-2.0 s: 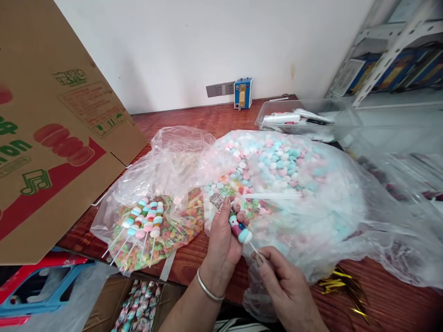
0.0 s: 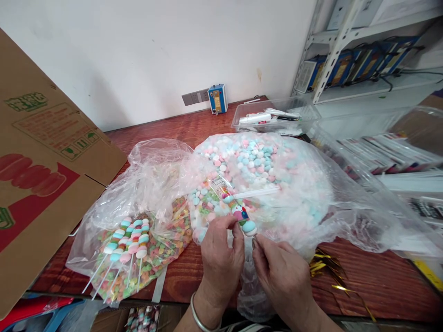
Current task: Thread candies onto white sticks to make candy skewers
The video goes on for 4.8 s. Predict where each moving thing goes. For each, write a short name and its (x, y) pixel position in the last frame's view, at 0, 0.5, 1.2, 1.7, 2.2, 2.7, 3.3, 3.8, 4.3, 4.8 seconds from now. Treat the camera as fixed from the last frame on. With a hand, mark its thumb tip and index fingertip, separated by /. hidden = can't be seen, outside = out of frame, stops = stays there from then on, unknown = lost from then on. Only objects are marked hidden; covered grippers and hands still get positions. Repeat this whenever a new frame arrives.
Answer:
candy skewer in a printed clear wrapper: (241, 217) (245, 218) (237, 224) (238, 226) (241, 226) (240, 224) (242, 221) (248, 217) (250, 218) (243, 220)
left hand: (239, 228)/(238, 218) (230, 224)/(219, 214) (229, 193)/(229, 201) (231, 197)/(236, 201) (236, 200)/(243, 203) (227, 194)/(231, 195) (230, 195)/(240, 194) (246, 198)/(244, 200) (252, 203)/(250, 204) (236, 196)/(240, 195)
right hand: (256, 245)/(252, 238) (262, 246)/(255, 243) (256, 253)/(253, 251) (256, 243)/(254, 260) (260, 243)/(257, 257) (260, 251)/(255, 241) (260, 241)/(254, 255) (264, 244)/(261, 245) (265, 243)/(257, 246) (266, 243)/(258, 262)

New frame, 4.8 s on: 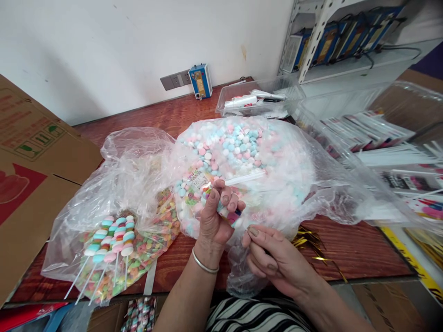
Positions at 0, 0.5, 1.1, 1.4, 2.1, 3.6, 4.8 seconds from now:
candy skewer in a printed clear wrapper: (226, 208) (229, 207) (234, 209) (237, 192) (245, 187) (258, 200) (253, 189)
left hand: (216, 184)/(222, 183) (219, 183)/(229, 191) (223, 183)/(231, 183) (246, 202)/(246, 187) (255, 206)/(257, 194) (255, 211)/(250, 194) (254, 204)/(258, 209)
right hand: (250, 228)/(243, 247) (250, 229)/(243, 243) (251, 228)/(248, 244) (260, 221)/(258, 236) (262, 224)/(262, 241) (259, 219)/(256, 219) (260, 207)/(256, 210)

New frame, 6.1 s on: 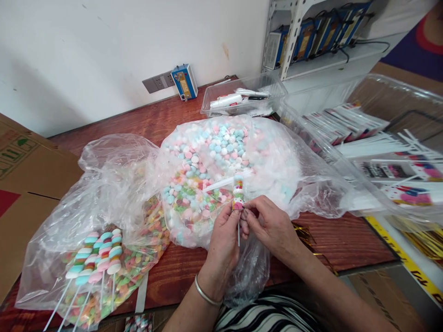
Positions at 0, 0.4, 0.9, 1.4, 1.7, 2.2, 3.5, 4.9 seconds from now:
candy skewer in a printed clear wrapper: (238, 196) (243, 195) (249, 204) (235, 220) (241, 214) (244, 204) (243, 203) (238, 204)
left hand: (244, 207)/(245, 210) (243, 204)/(248, 219) (238, 198)/(235, 189) (234, 194)/(235, 199) (241, 209)/(247, 201) (258, 222)/(263, 219) (241, 218)/(245, 219) (247, 221)/(242, 214)
right hand: (247, 211)/(246, 213) (248, 213)/(250, 215) (259, 230)/(258, 237) (250, 251)/(248, 260) (257, 236)/(250, 251) (258, 231)/(254, 246) (261, 232)/(246, 216) (258, 225)/(250, 221)

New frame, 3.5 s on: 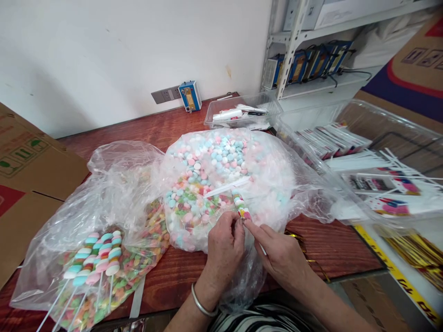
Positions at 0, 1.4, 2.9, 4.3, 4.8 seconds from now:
candy skewer in a printed clear wrapper: (241, 207) (236, 208) (235, 219) (236, 205) (236, 206)
left hand: (239, 222)/(243, 223) (244, 225)/(240, 218) (221, 197)/(227, 196) (239, 223)/(244, 222) (241, 226)/(247, 224)
right hand: (257, 236)/(244, 221) (254, 228)/(247, 224) (259, 240)/(242, 223) (251, 238)/(242, 222) (249, 236)/(244, 232)

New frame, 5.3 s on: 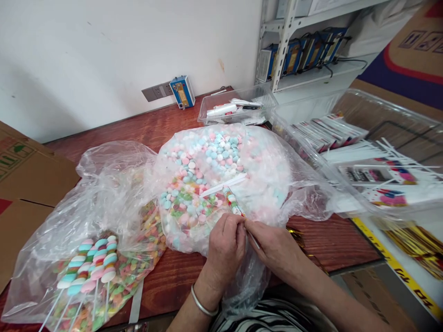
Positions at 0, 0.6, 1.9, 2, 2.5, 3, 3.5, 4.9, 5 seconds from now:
candy skewer in a printed clear wrapper: (234, 205) (231, 210) (234, 220) (232, 228) (244, 221) (268, 222) (283, 236) (271, 202) (275, 205)
gold twist tie: hidden hidden hidden hidden hidden hidden (346, 252) (265, 224) (264, 224)
left hand: (238, 225)/(246, 222) (226, 202)/(231, 199) (251, 247)/(256, 237) (253, 252)/(257, 244) (266, 252)/(262, 248) (268, 242)/(268, 253) (251, 238)/(262, 244) (263, 222)/(262, 218) (259, 227)/(264, 220)
right hand: (248, 233)/(240, 227) (252, 243)/(238, 235) (253, 251)/(252, 263) (254, 257)/(254, 269) (269, 266)/(259, 279) (324, 263)/(328, 268) (345, 254)/(343, 254) (269, 223)/(268, 232) (271, 227)/(269, 235)

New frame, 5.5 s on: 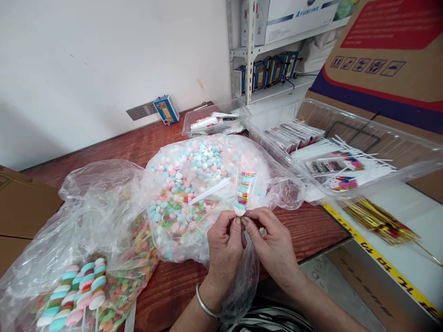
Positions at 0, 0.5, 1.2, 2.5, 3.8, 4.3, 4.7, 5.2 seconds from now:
candy skewer in a printed clear wrapper: (242, 197) (241, 230) (208, 242) hidden hidden hidden hidden hidden
gold twist tie: (240, 219) (253, 216) (219, 271) hidden hidden hidden hidden hidden
empty printed clear wrapper: hidden hidden hidden hidden (331, 166) (318, 166) (322, 126) (199, 212)
left hand: (239, 219)/(244, 220) (222, 239)/(237, 248) (194, 303)/(223, 229) (177, 318)/(181, 304) unknown
right hand: (247, 219)/(243, 221) (258, 219)/(258, 225) (219, 268)/(229, 273) (218, 192)/(216, 190) (333, 162)/(319, 157) (308, 161)/(309, 159) (328, 122)/(316, 129) (199, 199)/(194, 192)

